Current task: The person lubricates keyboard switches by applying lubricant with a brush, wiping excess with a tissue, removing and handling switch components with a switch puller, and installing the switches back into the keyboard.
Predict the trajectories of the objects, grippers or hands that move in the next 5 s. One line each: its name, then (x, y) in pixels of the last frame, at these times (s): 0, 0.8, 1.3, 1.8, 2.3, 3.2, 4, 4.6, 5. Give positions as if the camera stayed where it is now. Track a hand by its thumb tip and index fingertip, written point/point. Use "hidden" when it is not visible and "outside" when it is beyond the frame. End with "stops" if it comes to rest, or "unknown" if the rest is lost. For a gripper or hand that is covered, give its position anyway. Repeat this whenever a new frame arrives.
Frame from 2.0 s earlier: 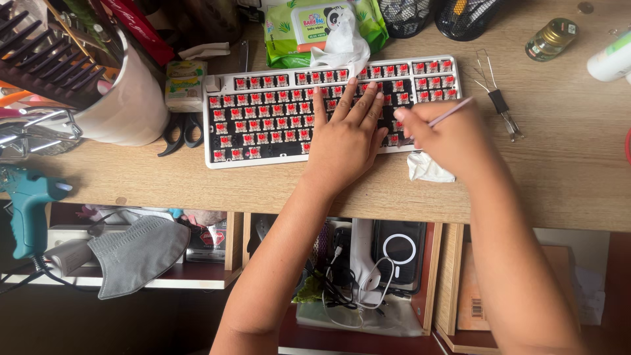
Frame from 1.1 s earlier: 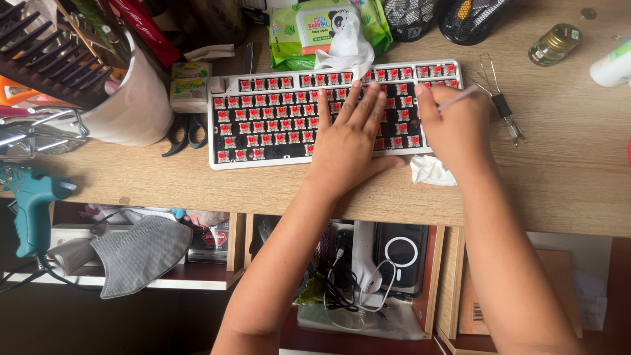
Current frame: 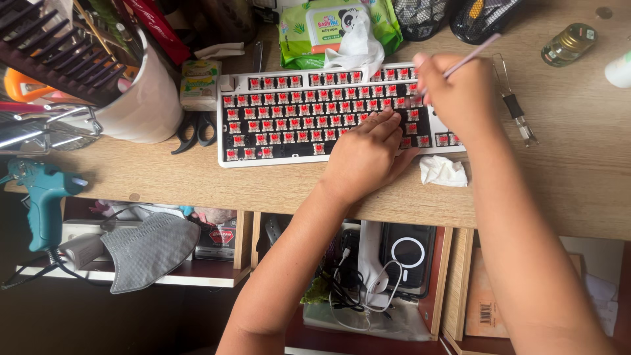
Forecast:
thin pink brush: (453, 69) (433, 59) (422, 85) (430, 110) (430, 124) (436, 133) (491, 142) (413, 159) (413, 153)
small crumpled white tissue: (443, 172) (443, 172) (443, 172) (443, 172) (443, 172) (443, 172) (443, 172) (416, 160) (397, 151)
left hand: (413, 150)/(395, 133) (412, 144)/(395, 135) (392, 166)/(380, 159) (396, 187)/(389, 181) (397, 188)/(388, 182) (397, 187)/(388, 179) (401, 198)/(399, 187) (380, 184)/(372, 168) (382, 190)/(367, 170)
right hand: (419, 60)/(421, 88) (399, 49)/(401, 70) (387, 77)/(396, 94) (394, 107)/(403, 128) (391, 128)/(404, 146) (394, 124)/(403, 143) (455, 119)/(457, 137) (412, 162)/(419, 161) (396, 153)/(400, 142)

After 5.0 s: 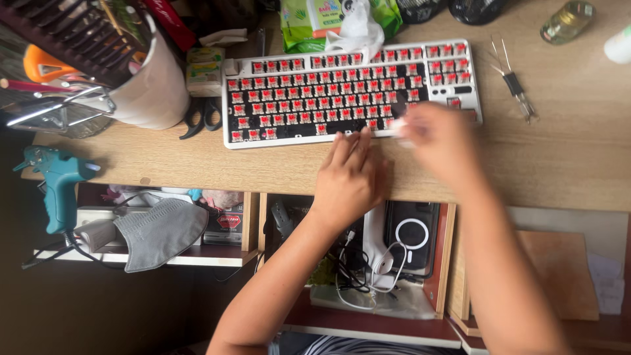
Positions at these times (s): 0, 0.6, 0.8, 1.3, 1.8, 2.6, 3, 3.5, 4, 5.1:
thin pink brush: (414, 128) (378, 129) (351, 135) (419, 111) (429, 87) (415, 100) (407, 104) (410, 93) (446, 88) (387, 87)
small crumpled white tissue: (399, 129) (388, 134) (385, 135) (374, 140) (374, 141) (371, 142) (381, 142) (395, 141) (389, 144) (390, 144)
left hand: (384, 163)/(369, 145) (370, 165)/(354, 146) (362, 172)/(352, 143) (359, 162)/(348, 148) (370, 157)/(376, 141) (374, 165)/(373, 144) (374, 166)/(386, 142) (372, 166)/(388, 133) (374, 167)/(380, 146) (377, 166)/(381, 146)
right hand: (398, 129)/(402, 118) (381, 134)/(387, 129) (359, 138)/(358, 133) (402, 136)/(399, 126) (407, 84)/(393, 106) (390, 97)/(390, 113) (391, 92)/(387, 102) (394, 98)/(407, 117) (407, 111)/(403, 99) (365, 101)/(366, 100)

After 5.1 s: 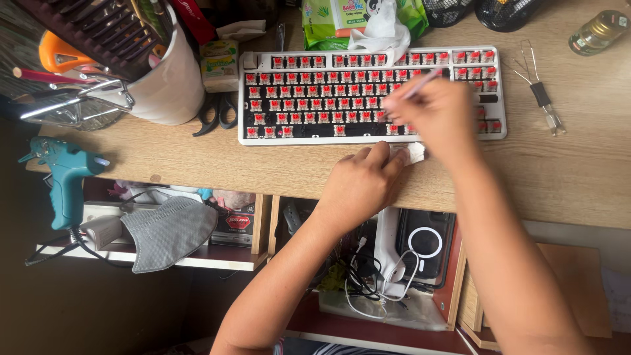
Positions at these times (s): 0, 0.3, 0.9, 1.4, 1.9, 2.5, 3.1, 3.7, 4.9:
thin pink brush: (411, 93) (407, 94) (408, 95) (417, 93) (412, 78) (379, 89) (385, 80) (375, 86) (413, 78)
left hand: (397, 174)/(401, 153) (397, 173)/(395, 154) (393, 171)/(392, 150) (395, 174)/(394, 151) (348, 149)/(343, 153) (354, 151)/(345, 164) (356, 157)/(348, 161) (353, 160)/(348, 158) (362, 154)/(353, 157)
right hand: (387, 107)/(388, 106) (385, 103)/(387, 102) (384, 111)/(385, 109) (394, 102)/(395, 101) (370, 97)/(369, 96) (361, 102)/(361, 103) (358, 93)/(358, 90) (355, 95)/(356, 97) (377, 109)/(375, 108)

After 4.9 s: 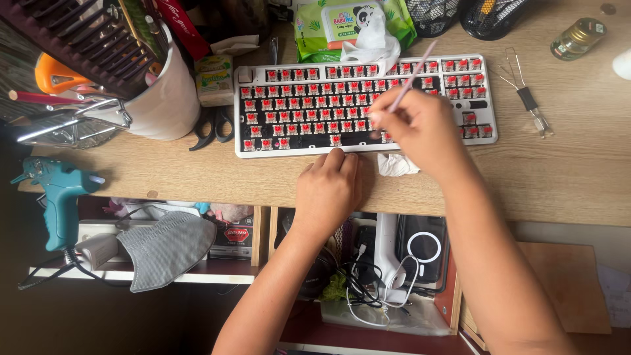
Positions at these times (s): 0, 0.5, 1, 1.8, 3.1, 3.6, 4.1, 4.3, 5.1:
thin pink brush: (405, 89) (401, 80) (401, 65) (410, 58) (409, 72) (407, 76) (415, 68) (459, 50) (427, 72)
left hand: (358, 164)/(349, 167) (377, 174)/(375, 147) (375, 175)/(375, 147) (394, 147)/(360, 77) (400, 141)/(368, 84) (401, 142)/(367, 83) (402, 141)/(368, 82) (401, 141)/(367, 82) (398, 142)/(359, 79)
right hand: (371, 120)/(370, 119) (386, 88)/(384, 83) (381, 78)/(379, 76) (392, 62)/(390, 61) (389, 85)/(396, 91) (385, 93)/(391, 98) (393, 93)/(392, 101) (429, 54)/(425, 60) (408, 79)/(404, 77)

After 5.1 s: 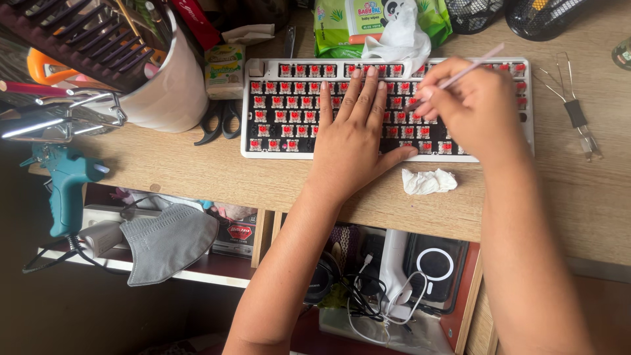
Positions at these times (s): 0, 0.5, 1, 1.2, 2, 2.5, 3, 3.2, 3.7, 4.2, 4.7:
thin pink brush: (455, 78) (488, 74) (487, 83) (472, 104) (454, 111) (452, 107) (473, 87) (443, 106) (439, 115) (549, 118) (535, 148)
wire switch puller with black grip: (575, 113) (575, 113) (575, 113) (575, 113) (575, 113) (575, 113) (575, 113) (575, 113) (575, 113) (575, 113) (599, 113)
left hand: (415, 153)/(378, 82) (448, 189)/(437, 163) (424, 185)/(433, 169) (424, 191)/(435, 177) (421, 190)/(428, 179) (420, 192)/(431, 176) (418, 188)/(429, 173) (417, 189)/(428, 174) (421, 189)/(429, 176) (539, 184)/(550, 159) (598, 150)/(594, 140)
right hand: (432, 85)/(428, 83) (453, 83)/(451, 80) (450, 96)/(450, 96) (450, 112)/(445, 113) (427, 117)/(427, 116) (424, 118)/(424, 118) (442, 95)/(439, 98) (418, 109)/(418, 107) (416, 121)/(415, 121) (537, 132)/(550, 138) (594, 141)/(608, 112)

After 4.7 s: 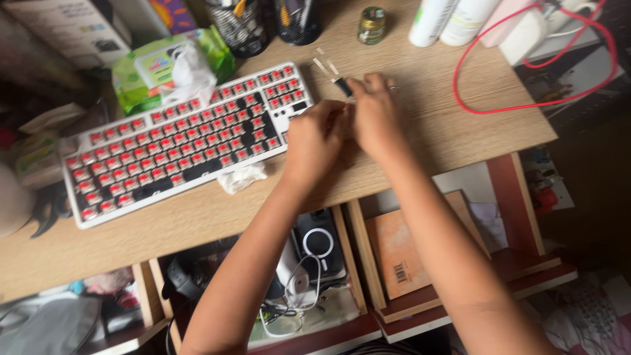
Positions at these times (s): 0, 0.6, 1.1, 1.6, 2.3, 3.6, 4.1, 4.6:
thin pink brush: (324, 126) (333, 154) (333, 154) (333, 154) (333, 154) (333, 154) (333, 154) hidden
wire switch puller with black grip: (342, 86) (340, 67) (214, 61) (186, 94) (183, 94) (238, 72) (239, 90) (239, 98)
left hand: (344, 115)/(342, 108) (325, 111)/(327, 100) (191, 92)/(190, 87) (181, 122)/(179, 114) (192, 125)/(185, 122) (210, 101)/(209, 98) (229, 124)/(226, 122) (235, 125)/(233, 118)
right hand: (353, 106)/(350, 83) (353, 89)/(353, 76) (213, 94)/(210, 71) (194, 121)/(183, 101) (191, 111)/(191, 101) (233, 84)/(234, 75) (237, 105)/(237, 94) (244, 119)/(240, 103)

